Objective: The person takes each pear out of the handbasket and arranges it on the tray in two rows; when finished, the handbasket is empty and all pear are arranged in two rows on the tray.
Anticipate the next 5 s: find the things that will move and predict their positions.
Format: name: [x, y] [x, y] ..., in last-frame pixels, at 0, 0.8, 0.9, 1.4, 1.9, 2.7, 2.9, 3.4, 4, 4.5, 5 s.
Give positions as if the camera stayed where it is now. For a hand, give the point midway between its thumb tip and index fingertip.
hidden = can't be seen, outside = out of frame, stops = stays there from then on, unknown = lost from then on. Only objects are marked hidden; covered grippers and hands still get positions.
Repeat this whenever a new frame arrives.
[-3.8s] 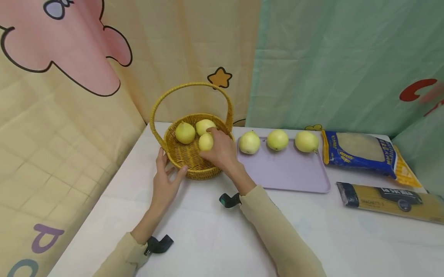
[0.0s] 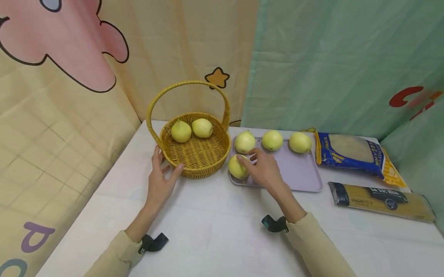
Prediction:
right hand: [242, 157] [239, 153] [239, 153] [235, 152] [219, 144] [193, 124] [192, 122] [185, 121] [177, 127] [175, 131] [173, 136]

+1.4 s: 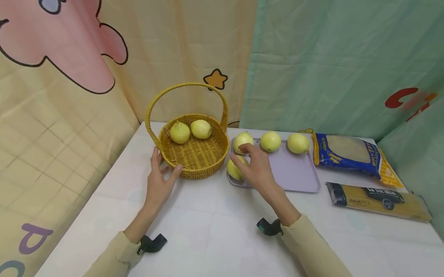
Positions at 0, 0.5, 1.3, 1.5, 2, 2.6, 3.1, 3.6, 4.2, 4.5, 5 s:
yellow-green pear: [180, 133] [180, 133] [180, 133] [180, 133] [180, 133] [180, 131] [178, 133] [175, 138] [175, 143] stops
right hand: [233, 153] [217, 145] [192, 125] [190, 123] [183, 122] [176, 128] [174, 132] [172, 137] [170, 143] stops

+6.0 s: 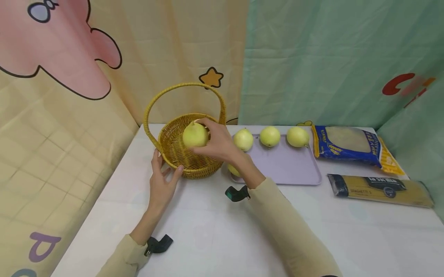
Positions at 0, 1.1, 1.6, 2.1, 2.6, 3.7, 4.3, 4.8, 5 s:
yellow-green pear: [195, 136] [256, 150] [270, 163] [271, 167] [273, 167] [267, 166] stops
right hand: [190, 136] [252, 149] [268, 160] [270, 164] [273, 163] [269, 159] [271, 154] [267, 146] [259, 143]

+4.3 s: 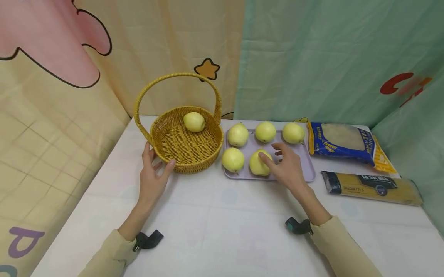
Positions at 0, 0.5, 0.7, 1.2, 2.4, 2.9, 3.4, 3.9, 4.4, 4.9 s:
yellow-green pear: [194, 122] [194, 122] [194, 122] [194, 122] [194, 122] [193, 122] [192, 122] [190, 122] [186, 129] [186, 131]
right hand: [266, 150] [262, 142] [254, 139] [229, 131] [189, 118] [188, 117] [188, 119] [184, 121] [180, 128] [180, 131]

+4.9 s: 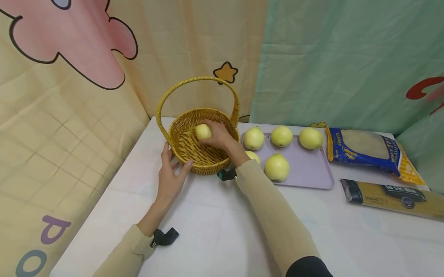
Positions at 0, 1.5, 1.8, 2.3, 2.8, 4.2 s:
yellow-green pear: [203, 132] [234, 129] [253, 131] [285, 141] [310, 157] [317, 169]
right hand: [198, 133] [227, 127] [246, 129] [280, 137] [307, 152] [316, 162]

